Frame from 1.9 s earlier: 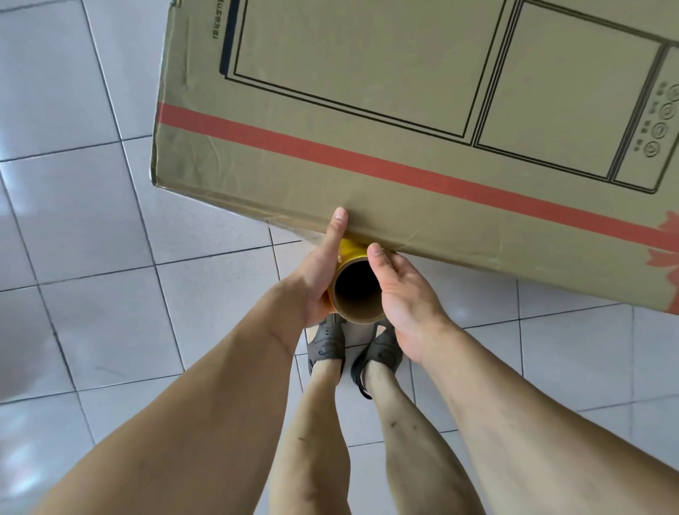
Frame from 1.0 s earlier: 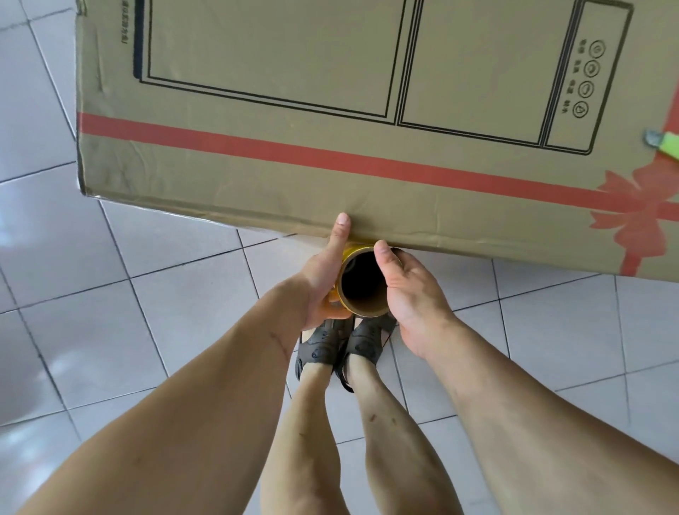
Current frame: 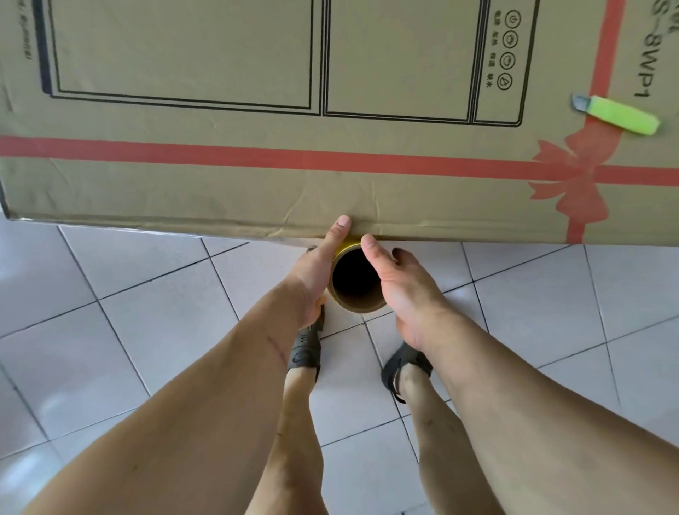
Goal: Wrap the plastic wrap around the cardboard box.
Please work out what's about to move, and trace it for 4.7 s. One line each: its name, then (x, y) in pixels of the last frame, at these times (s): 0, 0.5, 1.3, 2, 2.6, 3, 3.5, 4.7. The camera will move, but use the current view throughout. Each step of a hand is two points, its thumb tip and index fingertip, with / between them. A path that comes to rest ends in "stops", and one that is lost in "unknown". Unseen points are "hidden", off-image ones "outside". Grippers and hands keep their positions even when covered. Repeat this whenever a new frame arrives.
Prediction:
yellow roll of plastic wrap: (358, 276) (399, 273) (439, 280) (477, 276) (510, 277) (538, 275) (555, 277) (620, 278)
left hand: (346, 208)/(355, 253) (397, 210)/(396, 246) (444, 214)/(424, 252) (483, 216)/(465, 254) (514, 215)/(470, 251) (546, 215)/(498, 249) (563, 228)/(532, 251) (648, 221)/(573, 253)
right hand: (360, 230)/(374, 246) (408, 230)/(402, 244) (453, 235)/(448, 253) (506, 233)/(487, 243) (533, 233)/(508, 247) (565, 232)/(533, 248) (585, 235)/(557, 245) (653, 237)/(607, 254)

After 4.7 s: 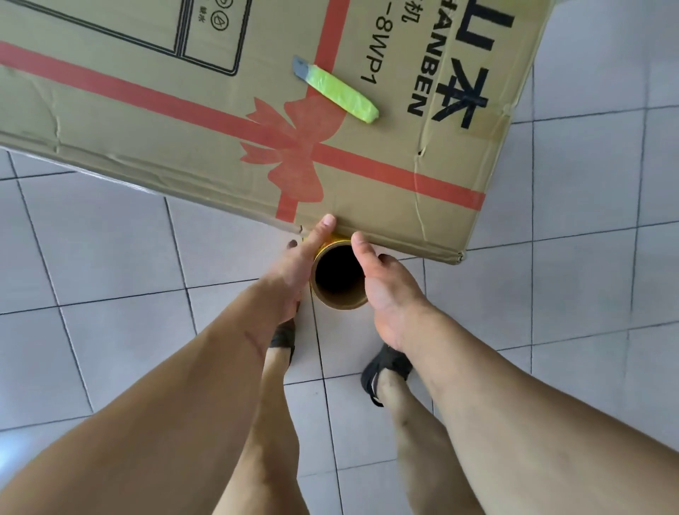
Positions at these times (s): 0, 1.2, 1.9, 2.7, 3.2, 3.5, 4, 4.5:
yellow roll of plastic wrap: (341, 272) (406, 287) (449, 290) (478, 286) (502, 253) (512, 236) (518, 216) (523, 198)
left hand: (338, 207)/(338, 246) (405, 231)/(402, 256) (454, 241)/(435, 256) (460, 231)/(449, 248) (461, 235)/(467, 231) (454, 220)/(468, 224) (464, 225)/(465, 199) (452, 232)/(428, 222)
right hand: (350, 228)/(354, 249) (416, 247)/(408, 260) (447, 258)/(445, 273) (462, 279)/(466, 251) (483, 246)/(474, 230) (504, 223)/(497, 218) (502, 219)/(488, 196) (513, 206)/(508, 186)

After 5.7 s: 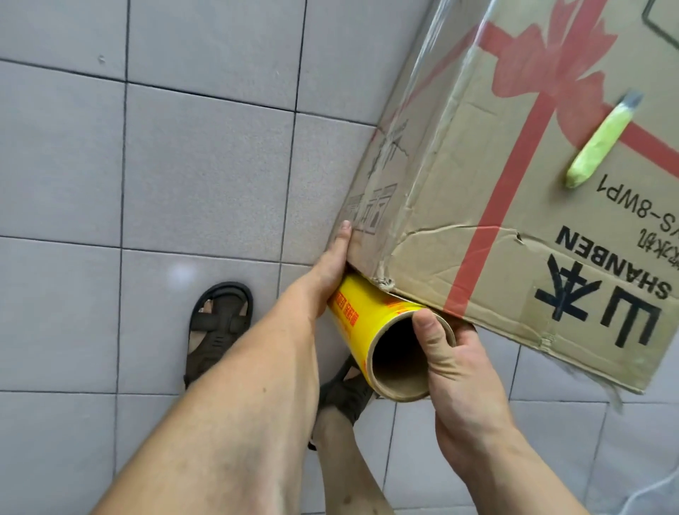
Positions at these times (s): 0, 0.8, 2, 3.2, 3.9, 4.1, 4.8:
yellow roll of plastic wrap: (387, 338) (431, 357) (517, 386) (584, 434) (603, 452) (608, 448) outside
left hand: (350, 208)/(358, 238) (455, 267)/(421, 308) (557, 318)/(493, 343) (634, 384)/(535, 387) (624, 378)/(593, 421) (597, 380)/(587, 420) (669, 408)/(642, 392)
right hand: (421, 316)/(417, 307) (446, 328)/(442, 331) (550, 357)/(515, 353) (611, 406)/(563, 398) (615, 433)/(588, 398) (623, 441)/(597, 399) outside/(643, 375)

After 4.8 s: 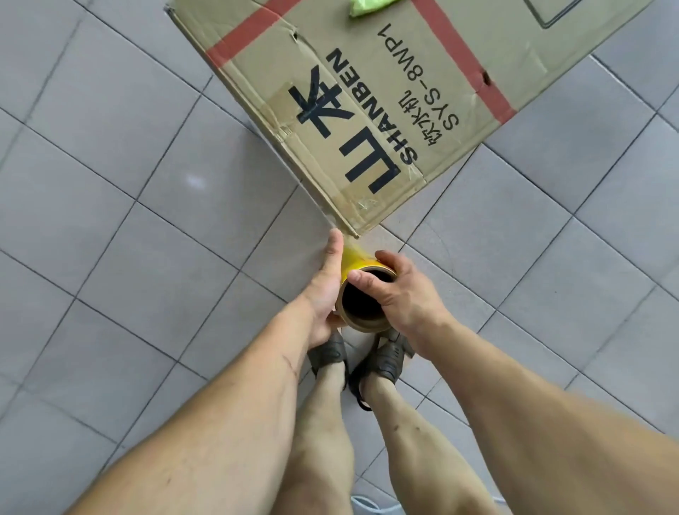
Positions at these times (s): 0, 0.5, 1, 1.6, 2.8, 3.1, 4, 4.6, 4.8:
yellow roll of plastic wrap: (365, 290) (398, 268) (418, 246) (422, 228) (429, 221) (425, 228) (470, 192) (504, 167) (530, 154)
left hand: (337, 223)/(375, 277) (331, 213)/(379, 243) (330, 230)/(387, 220) (325, 234)/(348, 230) (314, 216)/(345, 198) (347, 233)/(375, 210) (428, 142)/(410, 182) (461, 110)/(473, 144) (506, 94)/(499, 132)
right hand: (346, 270)/(375, 250) (387, 246)/(403, 229) (405, 219)/(413, 211) (405, 199)/(414, 197) (400, 205)/(402, 193) (406, 207)/(407, 203) (451, 164)/(443, 171) (494, 131)/(479, 153) (516, 117)/(496, 132)

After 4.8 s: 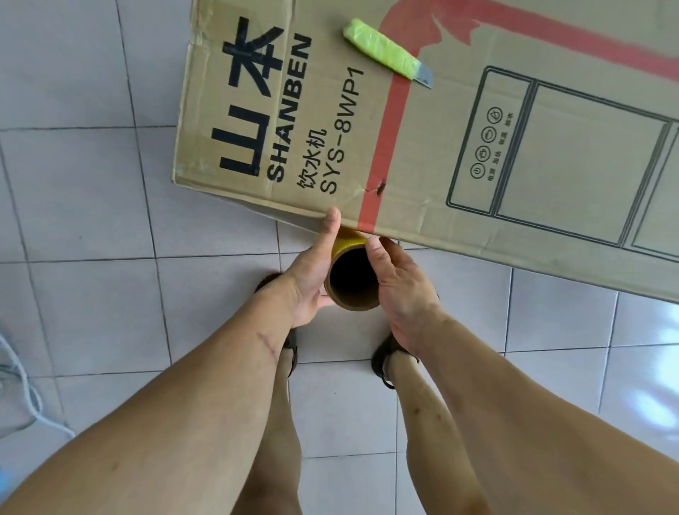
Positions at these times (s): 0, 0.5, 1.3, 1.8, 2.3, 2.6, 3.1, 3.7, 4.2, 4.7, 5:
yellow roll of plastic wrap: (353, 271) (388, 277) (414, 292) (407, 308) (409, 304) (409, 303) (426, 305) (457, 303) (477, 295) (499, 300) (519, 302)
left hand: (350, 205)/(368, 239) (389, 211)/(396, 250) (432, 228)/(422, 264) (440, 242)/(417, 284) (437, 234)/(419, 281) (437, 236)/(420, 280) (417, 241)/(430, 287) (480, 233)/(443, 265) (468, 229)/(465, 268) (499, 231)/(493, 275) (536, 240)/(514, 276)
right hand: (367, 236)/(364, 236) (401, 241)/(390, 247) (424, 253)/(417, 255) (435, 271)/(414, 271) (441, 271)/(422, 271) (438, 267)/(421, 270) (422, 271)/(437, 265) (476, 260)/(463, 270) (515, 266)/(487, 267) (527, 259)/(505, 270) (552, 266)/(520, 278)

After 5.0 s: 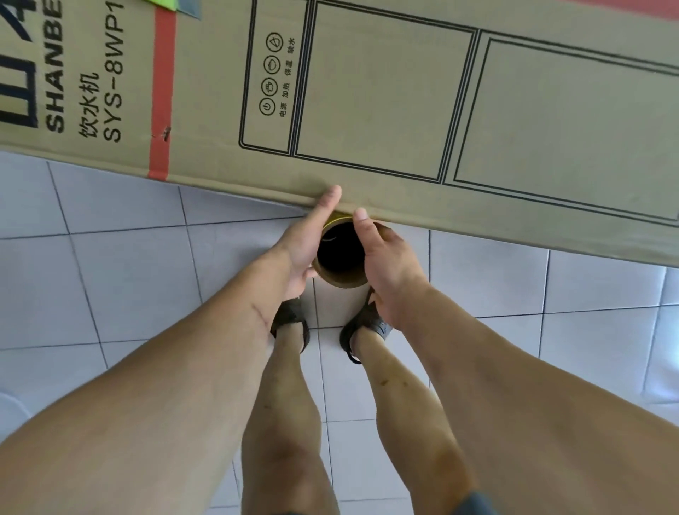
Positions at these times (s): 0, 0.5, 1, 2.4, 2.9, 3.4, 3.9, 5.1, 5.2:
yellow roll of plastic wrap: (343, 252) (380, 256) (402, 263) (498, 278) (522, 280) (544, 288) (575, 294) (654, 306) (660, 308)
left hand: (342, 181)/(356, 228) (375, 193)/(391, 238) (401, 193)/(410, 243) (518, 216)/(489, 249) (516, 218)/(509, 260) (554, 228)/(539, 265) (579, 232)/(571, 273) (673, 243)/(629, 272) outside/(633, 272)
right hand: (352, 208)/(353, 227) (395, 211)/(393, 229) (420, 215)/(416, 234) (528, 236)/(505, 256) (566, 247)/(537, 261) (583, 249)/(555, 260) (612, 256)/(587, 262) outside/(654, 274) outside/(655, 271)

